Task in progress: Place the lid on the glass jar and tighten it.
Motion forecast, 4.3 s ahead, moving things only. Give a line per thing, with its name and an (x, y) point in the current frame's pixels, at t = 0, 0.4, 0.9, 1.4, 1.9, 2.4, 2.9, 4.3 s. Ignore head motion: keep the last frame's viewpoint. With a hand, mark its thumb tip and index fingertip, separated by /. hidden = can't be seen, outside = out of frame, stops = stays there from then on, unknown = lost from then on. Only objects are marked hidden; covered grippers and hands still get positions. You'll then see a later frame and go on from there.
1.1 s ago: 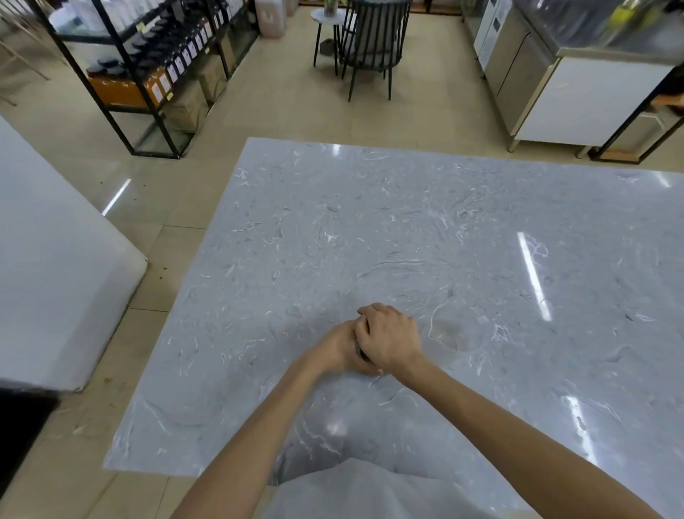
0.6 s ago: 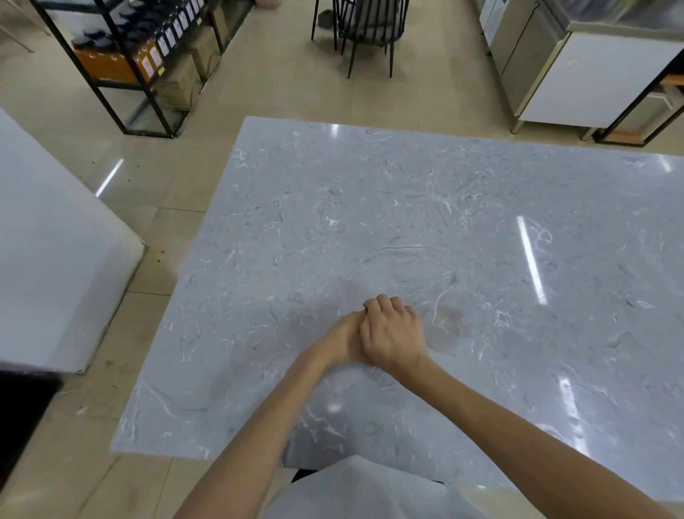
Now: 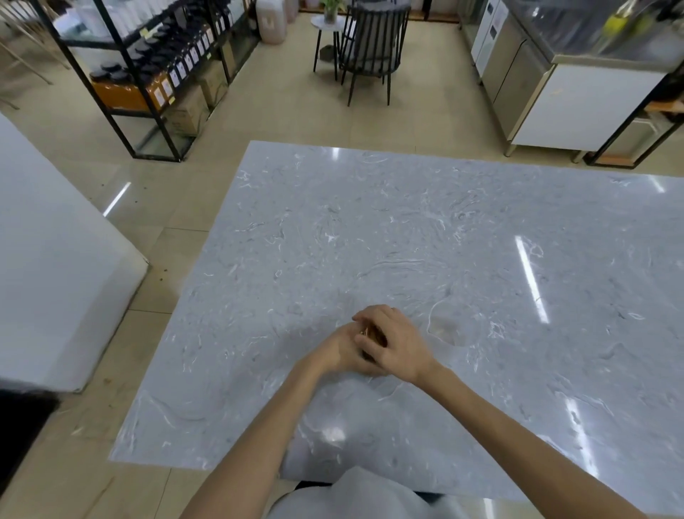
gold jar lid: (373, 335) (380, 334) (381, 336) (385, 351) (382, 350) (380, 349) hidden (379, 322)
left hand: (388, 367)/(390, 342) (395, 367)/(393, 326) (394, 347)/(391, 339) (386, 356)/(389, 346) (391, 350)/(392, 346) (385, 354)/(390, 339) (382, 344)/(378, 336) (383, 336)/(381, 328)
right hand: (359, 337)/(355, 322) (369, 337)/(379, 312) (370, 326)/(370, 323) (369, 341)/(371, 340) (369, 332)/(371, 335) (365, 337)/(365, 339) (363, 324)/(365, 328) (376, 339)/(381, 320)

